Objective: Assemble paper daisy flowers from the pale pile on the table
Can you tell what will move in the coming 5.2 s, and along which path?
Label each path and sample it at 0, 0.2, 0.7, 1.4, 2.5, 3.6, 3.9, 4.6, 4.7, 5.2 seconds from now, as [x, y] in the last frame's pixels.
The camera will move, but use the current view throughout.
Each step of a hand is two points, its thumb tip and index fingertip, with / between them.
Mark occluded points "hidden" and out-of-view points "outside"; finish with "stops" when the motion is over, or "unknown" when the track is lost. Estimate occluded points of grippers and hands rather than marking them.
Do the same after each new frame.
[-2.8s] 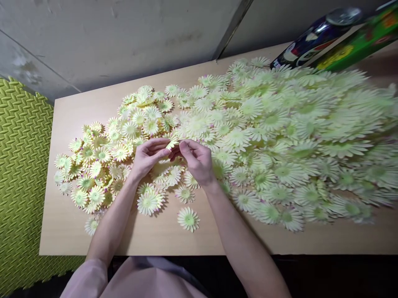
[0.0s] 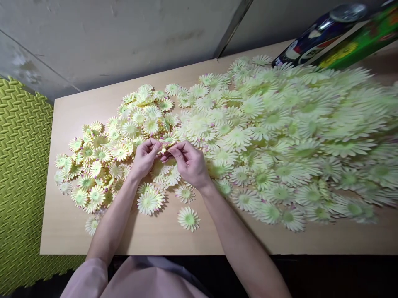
stack of pale paper daisies: [167, 147] [166, 147] [159, 144] [164, 141] [166, 147] [170, 146] [168, 148] [166, 145] [167, 144] [171, 143]
pale paper daisy layer: hidden hidden [172, 141] [196, 127] hidden hidden hidden hidden hidden hidden
left hand: [163, 144]/[161, 150] [161, 143]/[161, 149] [154, 138]/[154, 145] [166, 148]/[167, 147] [162, 142]/[161, 147] [172, 153]/[171, 144] [166, 145]/[164, 147] [161, 143]/[160, 148] [160, 143]/[159, 148] [168, 146]/[167, 148]
right hand: [169, 151]/[169, 153] [169, 151]/[169, 153] [180, 146]/[179, 149] [207, 130]/[201, 135] [176, 148]/[174, 151] [176, 145]/[175, 147] [173, 148]/[171, 151] [180, 145]/[178, 149] [181, 144]/[179, 148] [169, 154]/[175, 149]

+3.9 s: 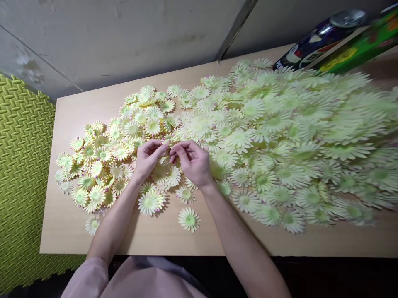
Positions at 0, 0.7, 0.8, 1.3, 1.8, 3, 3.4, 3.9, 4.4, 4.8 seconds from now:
left hand: [168, 145]/[166, 148] [163, 143]/[161, 149] [162, 143]/[161, 148] [170, 147]/[169, 149] [163, 143]/[162, 149] [160, 143]/[160, 148] [159, 143]/[159, 148] [158, 143]/[158, 149] [163, 145]/[161, 150] [163, 144]/[161, 149]
right hand: [175, 149]/[173, 152] [182, 146]/[180, 149] [183, 144]/[180, 148] [171, 155]/[177, 150] [174, 150]/[175, 158] [183, 155]/[185, 164] [182, 155]/[185, 165] [185, 152]/[185, 162] [170, 153]/[180, 149] [178, 149]/[186, 155]

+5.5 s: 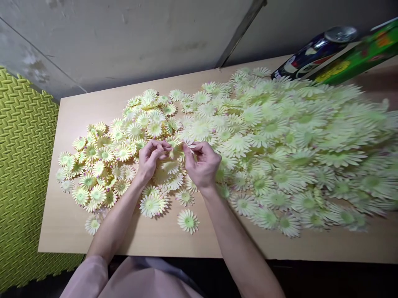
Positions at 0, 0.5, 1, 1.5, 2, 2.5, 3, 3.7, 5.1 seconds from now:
left hand: [166, 147]/[163, 151] [174, 148]/[166, 155] [168, 146]/[162, 154] [167, 144]/[164, 145] [169, 150]/[166, 145] [172, 153]/[167, 151] [172, 153]/[167, 150] [172, 154]/[168, 150] [172, 150]/[172, 155]
right hand: [182, 148]/[188, 155] [177, 149]/[184, 155] [193, 141]/[198, 147] [190, 141]/[199, 132] [175, 159]/[173, 158] [174, 161]/[175, 163] [175, 162]/[175, 162] [178, 157]/[177, 159] [178, 154]/[176, 154]

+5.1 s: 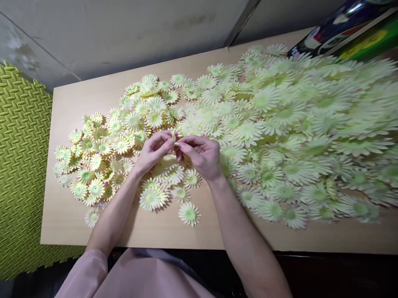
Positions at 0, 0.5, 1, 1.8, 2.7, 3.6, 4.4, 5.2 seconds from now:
stack of pale paper daisies: [175, 139] [175, 142] [176, 138] [176, 139] [177, 137] [164, 134] [175, 137] [179, 137]
left hand: [173, 141]/[173, 146] [174, 140]/[173, 145] [175, 141]/[173, 146] [175, 141]/[173, 146] [175, 143]/[176, 144] [158, 132]/[160, 138] [172, 140]/[174, 138] [175, 144]/[178, 140]
right hand: [179, 145]/[177, 146] [181, 143]/[176, 146] [174, 149]/[174, 149] [174, 149]/[174, 149] [179, 146]/[179, 147] [240, 133]/[232, 144] [176, 144]/[175, 145] [178, 143]/[176, 147]

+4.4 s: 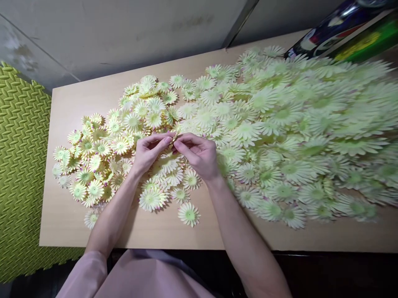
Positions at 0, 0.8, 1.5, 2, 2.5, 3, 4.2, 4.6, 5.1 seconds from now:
left hand: [172, 141]/[174, 139] [175, 145]/[177, 141] [177, 148]/[179, 145] [175, 145]/[177, 144] [176, 147]/[178, 144] [176, 147]/[177, 141] [173, 144]/[171, 140] [173, 143]/[170, 140] [176, 146]/[172, 140]

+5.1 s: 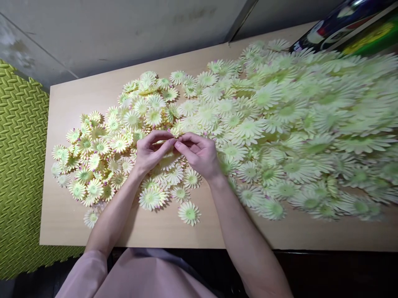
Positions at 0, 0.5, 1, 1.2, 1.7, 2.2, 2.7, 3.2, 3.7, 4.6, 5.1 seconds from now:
stack of pale paper daisies: [176, 137] [174, 137] [174, 137] [174, 138] [174, 139] [174, 139] [174, 140] [173, 140] [168, 140] stops
left hand: [175, 145]/[172, 138] [172, 142]/[170, 138] [173, 143]/[170, 138] [173, 142]/[170, 138] [173, 143]/[169, 138] [173, 143]/[170, 138] [171, 141]/[167, 138] [166, 136]/[155, 138] [159, 138]/[169, 136] [167, 140]/[170, 130] [168, 140]/[160, 137]
right hand: [174, 145]/[175, 146] [173, 146]/[173, 146] [173, 146]/[173, 146] [173, 146]/[173, 146] [173, 147]/[172, 146] [173, 146]/[173, 147] [175, 147]/[177, 150] [187, 153]/[188, 156] [198, 138]/[199, 141] [189, 136]/[202, 134] [170, 148]/[172, 146]

